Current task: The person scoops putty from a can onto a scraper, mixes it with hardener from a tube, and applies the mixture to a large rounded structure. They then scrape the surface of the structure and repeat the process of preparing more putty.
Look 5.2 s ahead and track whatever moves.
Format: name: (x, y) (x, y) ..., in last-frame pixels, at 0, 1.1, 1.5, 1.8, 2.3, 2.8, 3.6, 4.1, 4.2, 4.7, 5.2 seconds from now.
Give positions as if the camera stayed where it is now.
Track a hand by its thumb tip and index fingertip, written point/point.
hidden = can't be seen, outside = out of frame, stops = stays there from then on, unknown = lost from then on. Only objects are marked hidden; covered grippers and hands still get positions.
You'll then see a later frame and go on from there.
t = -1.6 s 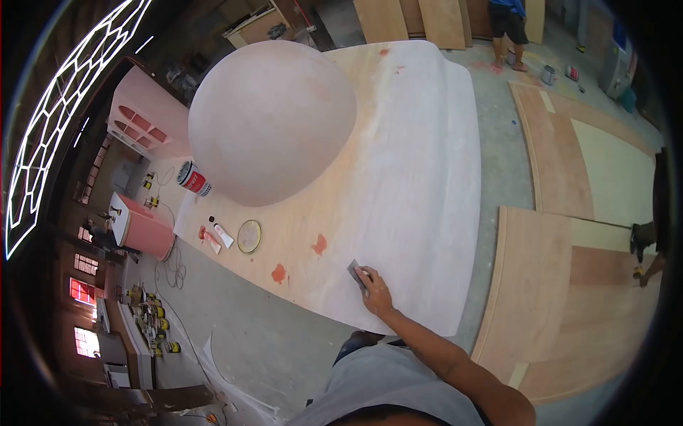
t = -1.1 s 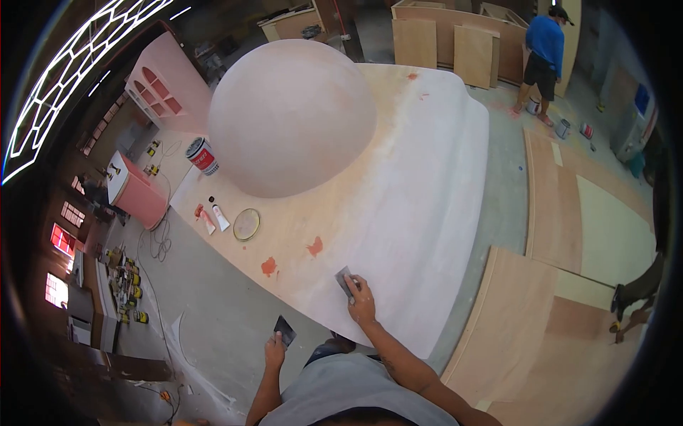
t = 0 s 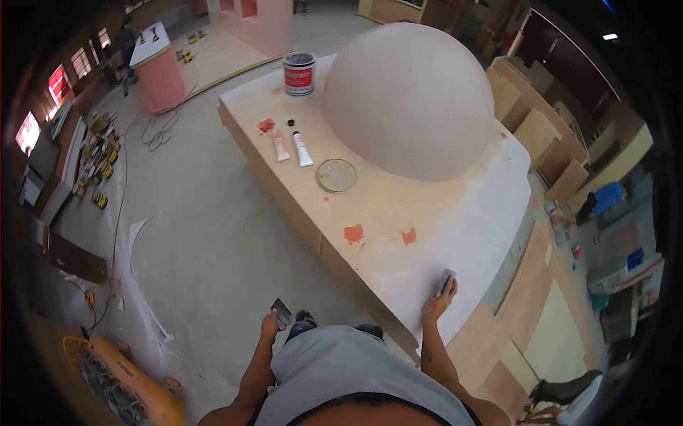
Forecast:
plain metal scraper blade: (445, 281) hidden hidden (122, 88) (160, 68) (288, 121) (301, 51) (321, 54) (316, 63) (288, 85) (289, 80)
metal scraper with wooden grip: (282, 312) (197, 282) (177, 210) (170, 207) (203, 148) (219, 119) (251, 91) (271, 56) (288, 48) (281, 50) (273, 55)
open putty can with red label: (300, 75) (300, 75) (300, 75) (300, 75) (300, 75) (300, 75) (300, 75) (300, 75) (300, 75) (271, 86) (263, 85)
left hand: (274, 308)/(279, 316) (187, 278)/(194, 281) (171, 206)/(176, 212) (176, 186)/(179, 193) (201, 143)/(203, 148) (211, 116)/(217, 119) (247, 87)/(252, 89) (266, 59)/(275, 61) (283, 50)/(294, 55) (275, 51)/(281, 60) (266, 54)/(272, 63)
right hand: (441, 297)/(453, 275) (163, 142)/(160, 135) (96, 135)/(90, 127) (119, 103)/(117, 93) (168, 80)/(168, 63) (286, 119)/(288, 124) (299, 53)/(304, 56) (315, 56)/(320, 58) (312, 63)/(317, 65) (287, 85)/(290, 85) (289, 81)/(290, 81)

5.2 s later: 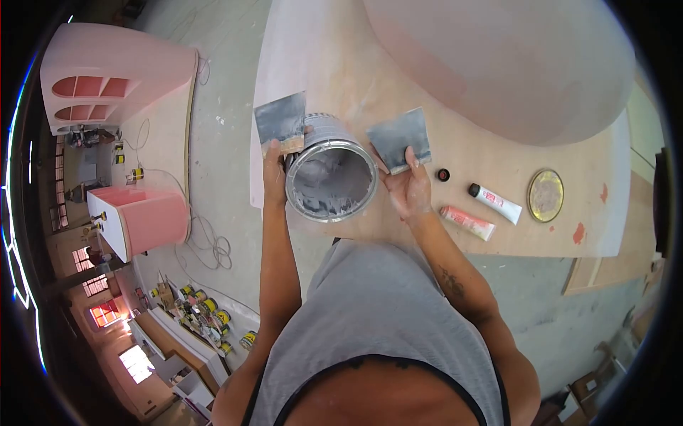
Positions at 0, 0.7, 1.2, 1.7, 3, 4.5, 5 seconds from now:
plain metal scraper blade: (400, 140) hidden hidden hidden (344, 198) (333, 179) (315, 164)
metal scraper with wooden grip: (282, 122) (289, 130) (283, 139) (280, 139) (287, 136) (258, 196) (292, 182)
open putty can with red label: (329, 170) (338, 171) (324, 173) (321, 172) (335, 172) (334, 151) (334, 151)
left hand: (272, 140)/(301, 133) (285, 148)/(303, 148) (278, 158)/(292, 144) (275, 159)/(290, 145) (286, 154)/(304, 148) (246, 205)/(261, 188) (267, 176)/(287, 171)
right hand: (414, 148)/(395, 137) (327, 183)/(326, 168) unknown

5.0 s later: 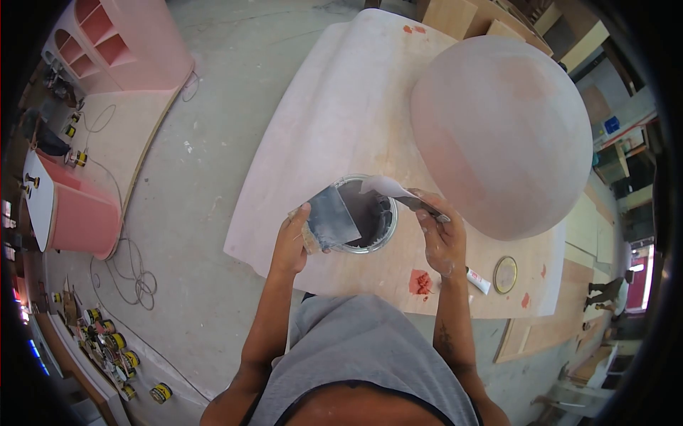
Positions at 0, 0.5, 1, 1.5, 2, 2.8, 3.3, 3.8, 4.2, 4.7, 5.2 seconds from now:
plain metal scraper blade: (406, 198) (401, 219) (453, 213) (452, 291) (463, 303) (530, 384) (532, 370) (538, 368) (519, 375) (549, 363) (487, 388)
metal scraper with wooden grip: (330, 219) (363, 211) (390, 234) (418, 253) (438, 290) (508, 343) (519, 365) (528, 370) (529, 363) (484, 353) (481, 343)
left hand: (305, 204)/(323, 206) (339, 188)/(363, 190) (368, 203)/(392, 201) (399, 224)/(418, 228) (421, 258)/(438, 264) (507, 330)/(512, 326) (521, 352)/(528, 349) (530, 361)/(532, 355) (523, 369)/(526, 353) (480, 338)/(487, 335) (480, 320)/(492, 325)
right hand: (420, 214)/(415, 196) (399, 242)/(398, 229) (464, 246)/(447, 232) (437, 284)/(454, 275) (448, 313)/(467, 298) (527, 377)/(545, 374) (537, 372)/(537, 365) (535, 375)/(533, 376) (519, 382)/(518, 377) (536, 376)/(544, 365) (464, 395)/(496, 381)

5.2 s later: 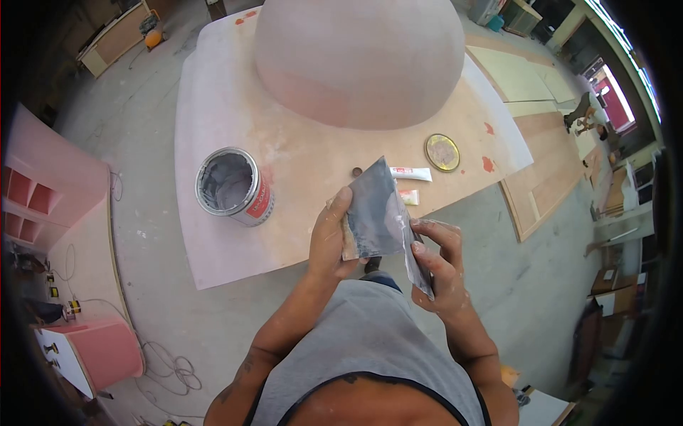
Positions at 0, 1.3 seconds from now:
plain metal scraper blade: (416, 259) (487, 163)
metal scraper with wooden grip: (372, 212) (453, 169)
left hand: (342, 188)/(371, 187) (426, 141)/(440, 143)
right hand: (400, 281)/(409, 243) (478, 178)/(490, 156)

